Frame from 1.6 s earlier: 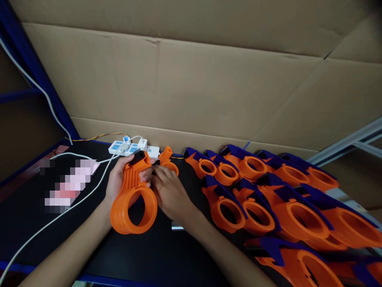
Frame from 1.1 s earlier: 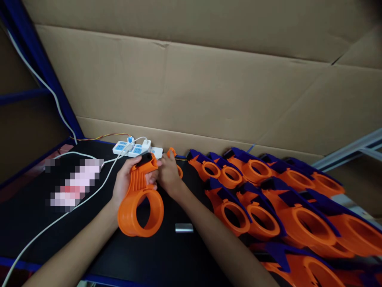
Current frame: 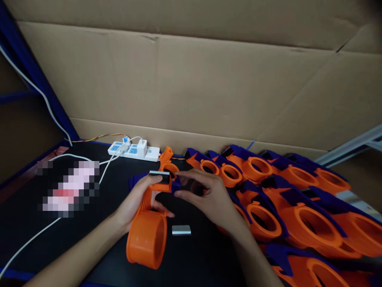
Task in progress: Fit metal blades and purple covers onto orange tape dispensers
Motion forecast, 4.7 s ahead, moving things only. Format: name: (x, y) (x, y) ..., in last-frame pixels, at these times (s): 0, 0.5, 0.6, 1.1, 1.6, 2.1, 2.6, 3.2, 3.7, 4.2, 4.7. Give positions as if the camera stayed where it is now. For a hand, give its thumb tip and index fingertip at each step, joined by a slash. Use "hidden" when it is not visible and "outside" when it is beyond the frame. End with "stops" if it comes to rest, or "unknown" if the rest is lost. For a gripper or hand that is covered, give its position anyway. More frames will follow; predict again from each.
orange tape dispenser: (148, 223) (149, 229) (149, 229) (156, 231) (158, 228) (148, 188) (150, 195) (141, 199) (141, 195) (163, 199) (165, 193)
small purple end cap: (176, 185) (170, 184) (171, 185) (176, 189) (178, 193) (149, 157) (126, 160) (122, 162) (116, 162) (144, 171) (145, 169)
curved purple cover: (139, 179) (139, 179) (139, 179) (139, 179) (139, 179) hidden hidden hidden (161, 187) (175, 171) (171, 172)
left hand: (161, 176)/(172, 178) (162, 180)/(175, 191) (164, 181)/(175, 189) (170, 194)/(170, 188) (170, 197)/(177, 186) (131, 156)/(139, 156) (128, 152)/(150, 149) (119, 148)/(144, 151) (116, 148)/(142, 150) (145, 159)/(157, 161) (144, 160)/(152, 159)
right hand: (175, 190)/(175, 173) (174, 194)/(172, 176) (174, 195)/(173, 176) (177, 199)/(174, 177) (179, 203)/(177, 179) (159, 217)/(159, 184) (159, 190)/(151, 210) (150, 201)/(153, 206) (166, 179)/(165, 184) (195, 181)/(190, 180) (190, 184)/(186, 185)

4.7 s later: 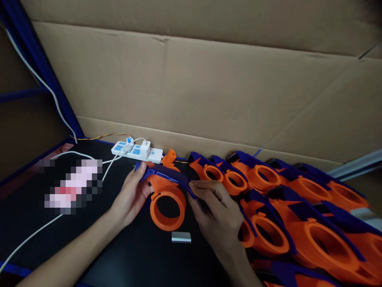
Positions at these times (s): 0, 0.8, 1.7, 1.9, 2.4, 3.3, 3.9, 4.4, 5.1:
orange tape dispenser: (167, 199) (164, 199) (172, 197) (190, 177) (187, 174) stops
orange tape dispenser: (170, 160) (170, 160) (170, 160) (170, 160) (170, 160) (160, 164) (149, 205) (159, 244) (158, 254)
small purple end cap: (147, 173) (147, 197) (144, 174) (177, 153) (180, 157) stops
curved purple cover: (173, 177) (176, 206) (178, 186) (195, 163) (191, 164) stops
serrated metal blade: (181, 237) (181, 237) (181, 237) (181, 237) (181, 237) (181, 237) (178, 240) (186, 201) (181, 204)
left hand: (147, 162)/(154, 162) (163, 206)/(163, 168) (157, 171)/(155, 164) (162, 174)/(159, 162) (167, 192)/(174, 181) (150, 162)/(152, 159) (158, 167)/(163, 168) (182, 214)/(184, 201) (186, 221)/(189, 212)
right hand: (193, 190)/(188, 192) (178, 195)/(182, 195) (183, 192)/(179, 176) (203, 175)/(203, 166) (203, 175)/(200, 166) (166, 186)/(165, 186) (188, 242)/(178, 241) (197, 203)/(191, 206) (191, 206)/(184, 205)

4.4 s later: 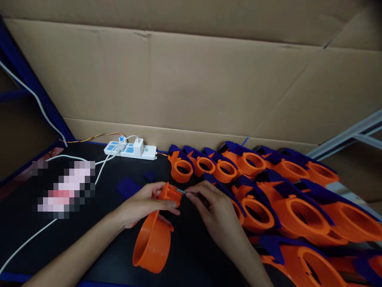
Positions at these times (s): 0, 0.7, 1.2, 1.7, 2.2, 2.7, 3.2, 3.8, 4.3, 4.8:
orange tape dispenser: (155, 231) (155, 240) (154, 224) (158, 227) (158, 228) (135, 199) (136, 197) (139, 200) (147, 210) (146, 211)
serrated metal blade: (180, 191) (175, 194) (169, 180) (170, 181) (170, 182) (140, 157) (141, 157) (146, 161) (155, 169) (155, 169)
small purple end cap: (150, 176) (150, 176) (150, 176) (150, 176) (150, 176) hidden hidden (167, 178) stops
black roller: hidden hidden hidden (186, 197) (173, 188) (141, 161) (143, 162) (147, 166) (156, 175) (156, 174)
left hand: (176, 203)/(179, 192) (180, 209)/(183, 201) (169, 187)/(176, 185) (172, 190)/(176, 185) (173, 190)/(176, 184) (142, 159)/(148, 161) (142, 158)/(148, 161) (149, 163)/(152, 165) (160, 171)/(160, 175) (157, 171)/(161, 174)
right hand: (190, 191)/(185, 195) (185, 195)/(179, 195) (230, 243)/(219, 227) (194, 205)/(191, 195) (179, 188)/(180, 184) (164, 180)/(153, 171) (163, 194)/(153, 189) (166, 176)/(165, 171) (166, 177)/(165, 170) (166, 183)/(166, 168)

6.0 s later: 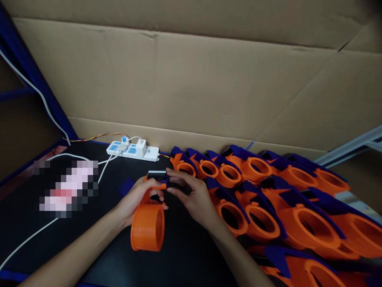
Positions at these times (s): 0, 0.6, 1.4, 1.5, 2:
orange tape dispenser: (149, 217) (152, 217) (137, 208) (136, 202) (136, 195)
curved purple cover: (126, 187) (126, 187) (156, 171) (159, 170) (175, 161)
small purple end cap: (167, 181) (167, 184) (150, 167) (147, 164) hidden
black roller: (157, 178) (158, 178) (141, 162) (139, 159) hidden
left hand: (163, 181)/(160, 180) (166, 185)/(165, 178) (134, 163)/(146, 160) (132, 159)/(146, 157) (133, 154)/(142, 154)

